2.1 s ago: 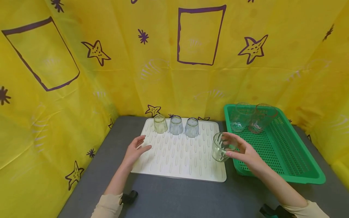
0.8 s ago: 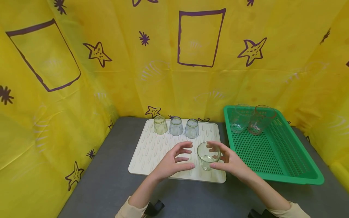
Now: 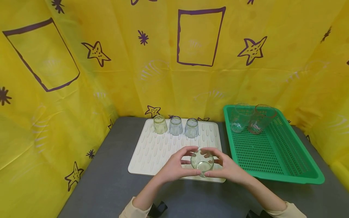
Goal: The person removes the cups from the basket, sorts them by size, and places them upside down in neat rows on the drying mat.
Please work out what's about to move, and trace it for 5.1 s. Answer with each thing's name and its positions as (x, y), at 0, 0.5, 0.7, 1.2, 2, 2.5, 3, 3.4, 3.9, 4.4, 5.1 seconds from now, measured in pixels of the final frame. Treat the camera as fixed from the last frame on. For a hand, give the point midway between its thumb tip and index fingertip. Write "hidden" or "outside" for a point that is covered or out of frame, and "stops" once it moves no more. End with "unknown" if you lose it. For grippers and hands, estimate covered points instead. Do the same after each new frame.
left hand: (198, 161) (199, 167) (199, 167) (196, 161) (191, 155) (191, 157) (191, 157) (193, 159) (192, 159) (190, 157) (188, 155)

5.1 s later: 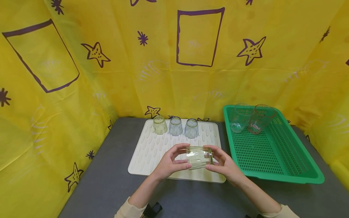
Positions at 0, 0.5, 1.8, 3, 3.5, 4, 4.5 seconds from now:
small green glass cup: (199, 157) (197, 158) (200, 143) (210, 132) stops
left hand: (188, 156) (186, 157) (144, 146) (135, 149) stops
right hand: (203, 157) (202, 156) (202, 140) (210, 127) stops

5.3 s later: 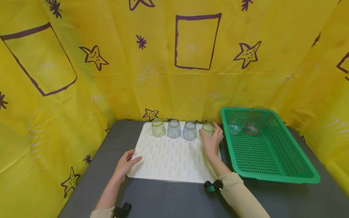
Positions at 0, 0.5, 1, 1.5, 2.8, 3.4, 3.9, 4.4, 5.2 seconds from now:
right hand: (205, 127) (207, 125) (211, 124) (222, 122) (261, 110) (267, 112) (267, 114) (265, 115) (263, 115)

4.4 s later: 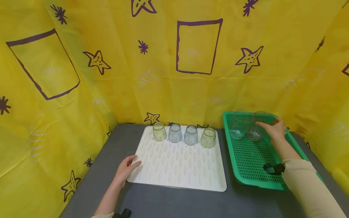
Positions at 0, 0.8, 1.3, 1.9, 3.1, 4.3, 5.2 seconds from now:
tall pink glass cup: (258, 127) (258, 127) (260, 128) (261, 129) (260, 136) (249, 138) (233, 143)
right hand: (268, 120) (266, 120) (268, 121) (269, 121) (267, 127) (256, 129) (237, 135)

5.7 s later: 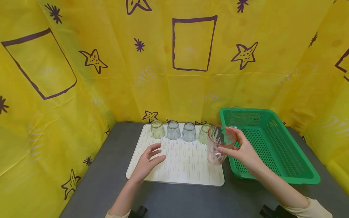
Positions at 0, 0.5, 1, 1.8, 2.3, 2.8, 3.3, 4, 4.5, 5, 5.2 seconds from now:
tall pink glass cup: (220, 144) (209, 151) (203, 159) (198, 165) (196, 167) (196, 166) (195, 164) (198, 160) stops
left hand: (161, 151) (179, 153) (188, 155) (193, 160) (191, 163) (189, 161) (186, 158) (180, 154) (177, 152) stops
right hand: (222, 138) (210, 146) (202, 154) (196, 161) (194, 163) (193, 160) (196, 157) (201, 161) (200, 163) stops

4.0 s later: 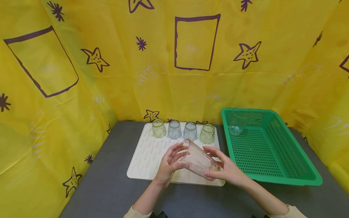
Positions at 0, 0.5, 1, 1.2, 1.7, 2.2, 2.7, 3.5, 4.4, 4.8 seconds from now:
tall pink glass cup: (199, 160) (198, 158) (198, 159) (198, 161) (198, 165) (197, 166) (196, 165) (194, 163) stops
left hand: (181, 153) (178, 152) (179, 152) (179, 154) (180, 160) (180, 162) (179, 162) (176, 160) (175, 159) (171, 159)

